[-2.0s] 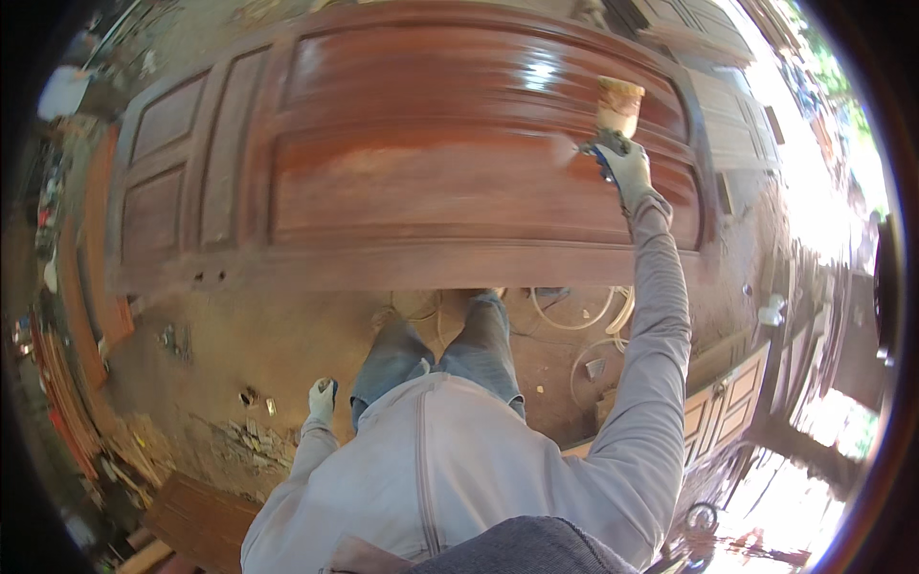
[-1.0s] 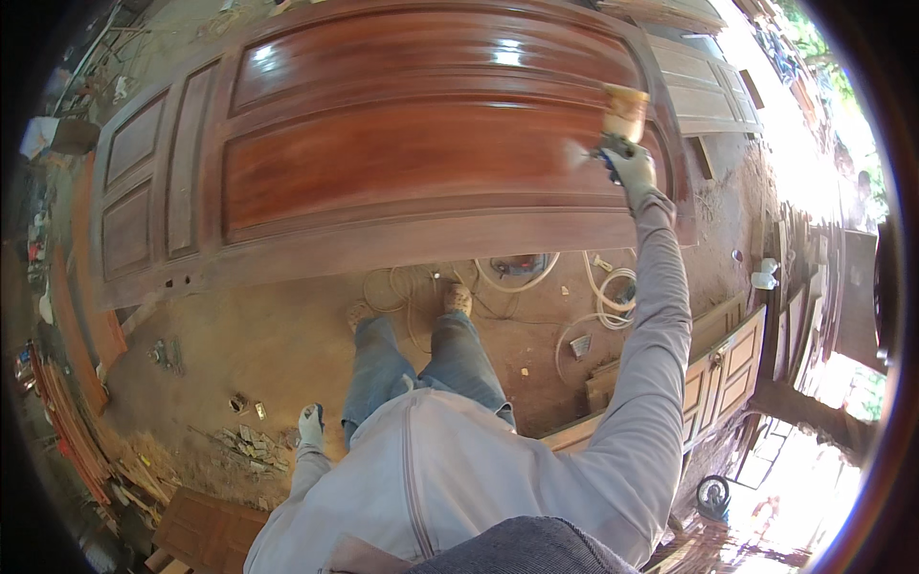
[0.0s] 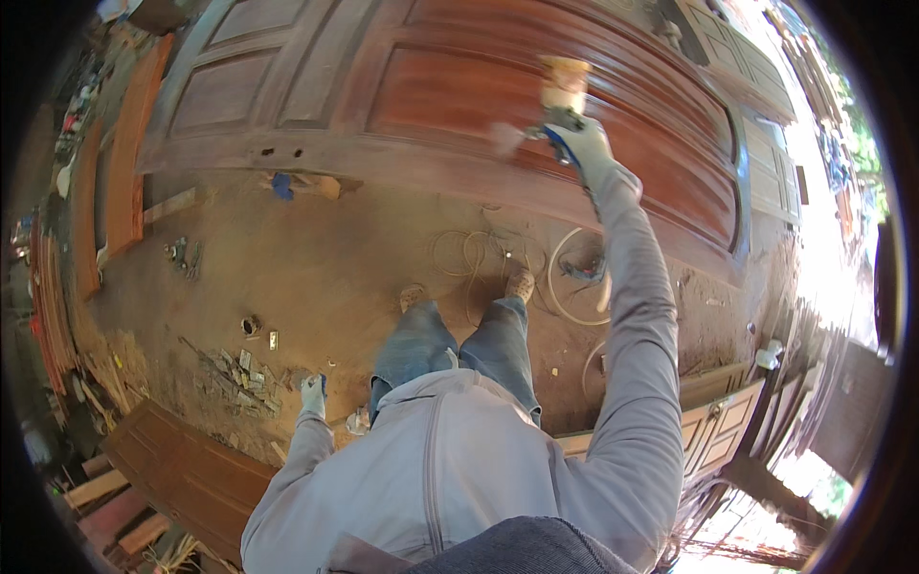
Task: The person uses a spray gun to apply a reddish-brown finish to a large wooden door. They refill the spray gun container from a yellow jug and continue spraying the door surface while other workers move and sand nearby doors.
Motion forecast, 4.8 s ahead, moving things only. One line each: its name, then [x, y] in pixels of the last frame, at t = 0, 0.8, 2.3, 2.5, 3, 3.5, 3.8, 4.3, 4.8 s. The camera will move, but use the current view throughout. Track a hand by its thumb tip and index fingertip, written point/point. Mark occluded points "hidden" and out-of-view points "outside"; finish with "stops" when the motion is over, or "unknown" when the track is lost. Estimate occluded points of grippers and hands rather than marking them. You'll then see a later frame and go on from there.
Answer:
spray gun with paint cup: [560, 112] [702, 225] [438, 153] [599, 186] [669, 176] [769, 251] [767, 162] [791, 180] [631, 34]
left hand: [318, 371]/[319, 374] [376, 372]/[373, 372] [285, 427]/[287, 434] [310, 420]/[310, 427] [304, 247]/[306, 250] [369, 284]/[362, 287] [358, 227]/[353, 231] [366, 264]/[366, 270] [434, 106]/[431, 96]
right hand: [546, 126]/[548, 128] [693, 233]/[693, 231] [414, 168]/[425, 162] [560, 190]/[574, 188] [653, 174]/[654, 173] [755, 236]/[756, 244] [757, 151]/[761, 155] [774, 165]/[773, 170] [631, 36]/[623, 36]

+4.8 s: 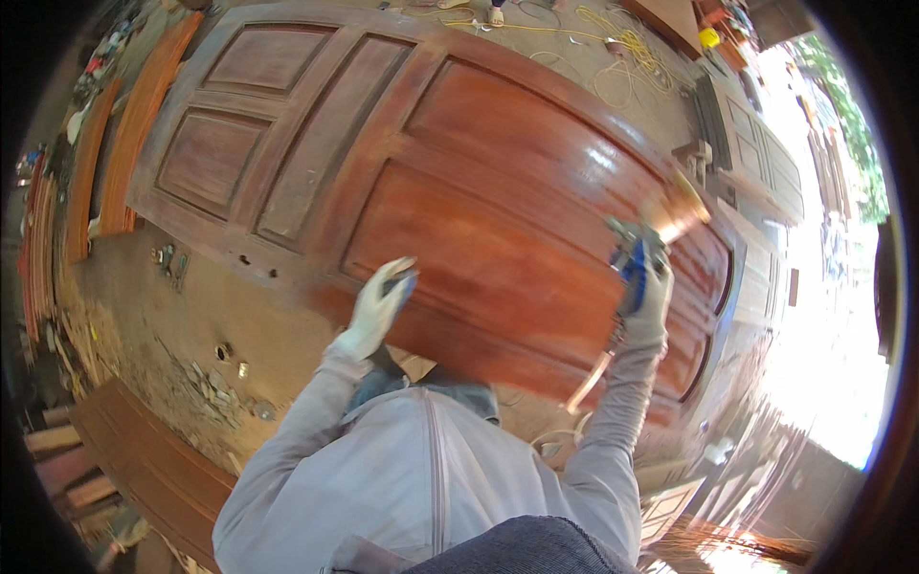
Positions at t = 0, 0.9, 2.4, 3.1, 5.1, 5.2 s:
spray gun with paint cup: [648, 235] [270, 223] [214, 82] outside outside outside
left hand: [406, 282]/[407, 260] [264, 221]/[281, 219] [202, 119]/[200, 97] [223, 139]/[212, 117] [185, 175]/[173, 151] [185, 175]/[173, 151]
right hand: [645, 241]/[638, 231] [252, 267]/[259, 253] [198, 107]/[207, 93] outside [281, 1]/[290, 1] [270, 2]/[279, 2]

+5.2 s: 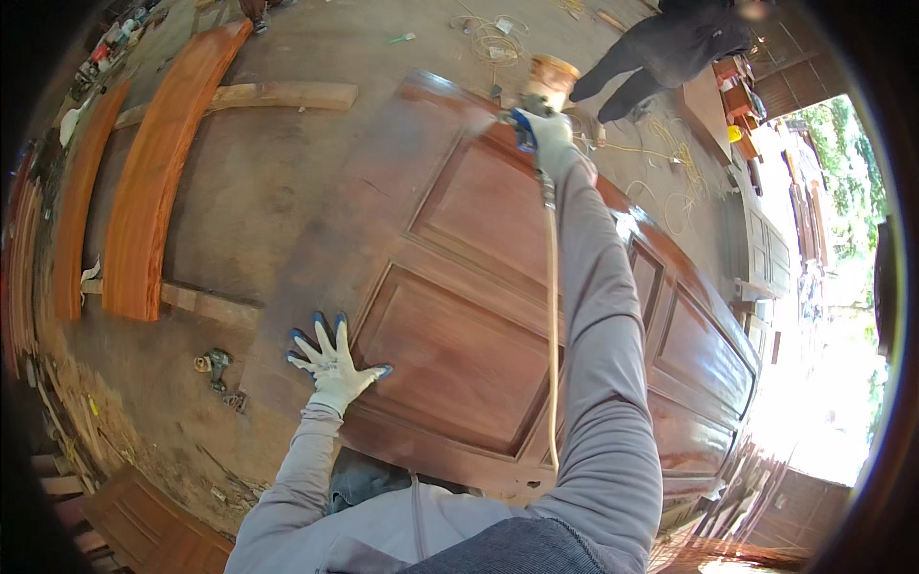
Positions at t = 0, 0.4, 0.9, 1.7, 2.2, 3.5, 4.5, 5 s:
spray gun with paint cup: [540, 105] [572, 148] [722, 318] [450, 150] [694, 318] [605, 309] [414, 248] [574, 363]
left hand: [384, 372]/[335, 318] [378, 365]/[331, 309] [358, 357]/[320, 305] [326, 403]/[275, 378] [308, 379]/[253, 368] [292, 460]/[288, 459] [244, 460]/[244, 461] [274, 477]/[273, 478]
right hand: [519, 115]/[526, 119] [557, 151]/[559, 153] [700, 318]/[706, 322] [436, 154]/[442, 153] [676, 326]/[677, 330] [583, 318]/[586, 321] [388, 259]/[402, 252] [553, 373]/[557, 369]

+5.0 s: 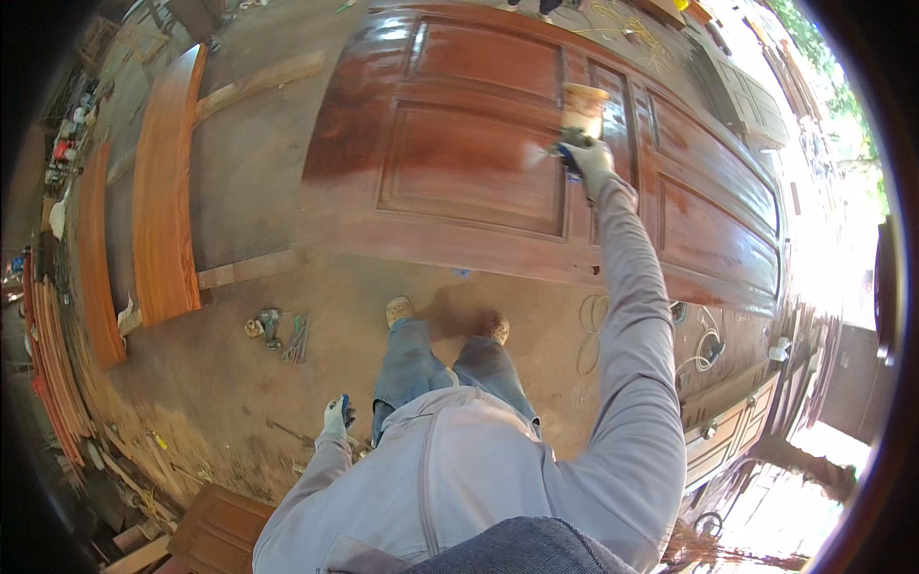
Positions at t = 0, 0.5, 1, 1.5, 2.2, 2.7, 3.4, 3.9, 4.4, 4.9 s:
spray gun with paint cup: [577, 132] [687, 204] [419, 118] [575, 177] [617, 213] [332, 200] [719, 310] [658, 314] [600, 345] [357, 293]
left hand: [342, 391]/[341, 394] [376, 388]/[373, 386] [310, 379]/[310, 382] [338, 389]/[336, 391] [350, 391]/[350, 390] [293, 411]/[295, 414] [390, 365]/[390, 363] [463, 383]/[457, 374] [387, 424]/[383, 422] [315, 444]/[315, 444]
right hand: [564, 144]/[567, 145] [666, 211]/[670, 210] [401, 136]/[410, 134] [556, 192]/[560, 193] [597, 224]/[602, 225] [325, 220]/[337, 213] [700, 313]/[704, 313] [646, 334]/[646, 321] [569, 364]/[583, 348] [349, 325]/[358, 300]

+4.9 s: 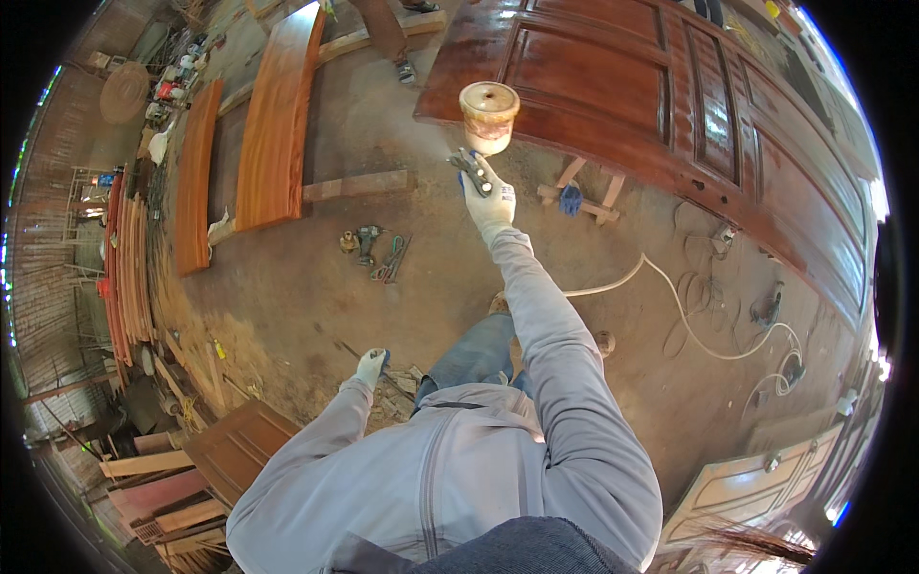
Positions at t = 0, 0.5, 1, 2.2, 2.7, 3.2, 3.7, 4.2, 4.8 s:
spray gun with paint cup: [482, 146] [744, 278] [808, 366] [846, 397] [791, 445] [819, 440] [809, 421] [794, 444] [787, 471]
large reddish-brown paneled wooden door: [757, 122] [757, 122] [757, 122] [757, 122] [757, 122] [757, 122] [757, 122] [757, 122] [786, 175]
left hand: [388, 348]/[388, 349] [465, 286]/[463, 287] [617, 324]/[611, 319] [741, 395]/[734, 394] [776, 413]/[769, 403] [660, 467]/[651, 465] [683, 436]/[680, 439] [661, 419]/[663, 422] [786, 220]/[797, 213]
right hand: [469, 175]/[482, 156] [718, 280]/[731, 277] [797, 357]/[802, 356] [845, 387]/[845, 387] [798, 430]/[794, 428] [813, 430]/[811, 428] [803, 420]/[803, 415] [789, 442]/[791, 438] [784, 456]/[782, 457]

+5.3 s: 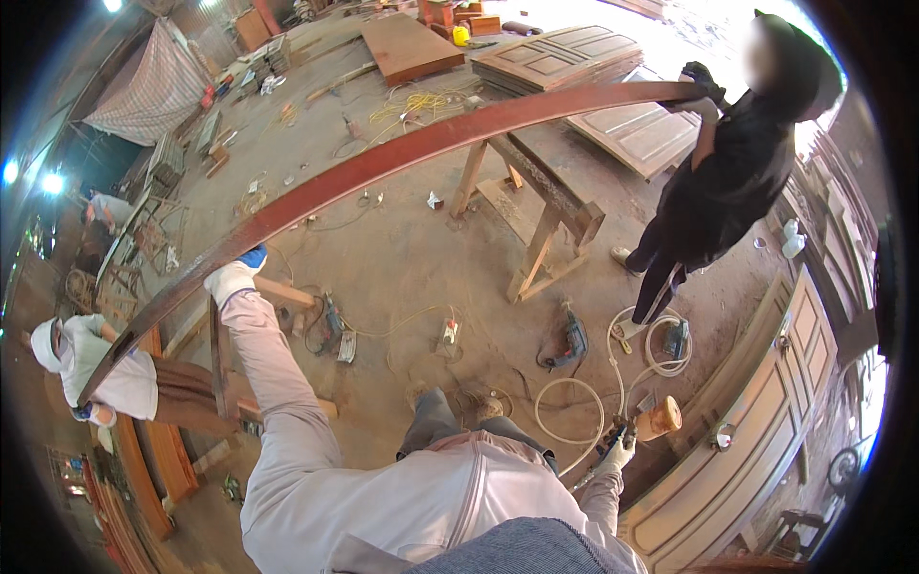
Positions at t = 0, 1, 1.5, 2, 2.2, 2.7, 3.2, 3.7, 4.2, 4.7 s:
spray gun with paint cup: [639, 428] [572, 383] [569, 410] [555, 427] [551, 424] [547, 428] [541, 418] [542, 426] [556, 409] [546, 286]
large reddish-brown paneled wooden door: [359, 169] [309, 112] [313, 120] [325, 119] [329, 119] [334, 136] [355, 157] [370, 174] [364, 195] [344, 213]
left hand: [201, 249]/[215, 229] [220, 28]/[208, 30] [227, 20]/[222, 22] unknown
right hand: [621, 432]/[628, 425] [550, 381]/[558, 377] [547, 406]/[555, 407] [536, 423]/[540, 424] [529, 421]/[533, 420] [521, 421]/[526, 422] [510, 417]/[520, 416] [517, 427]/[525, 426] [529, 410]/[539, 404] [528, 317]/[533, 305]

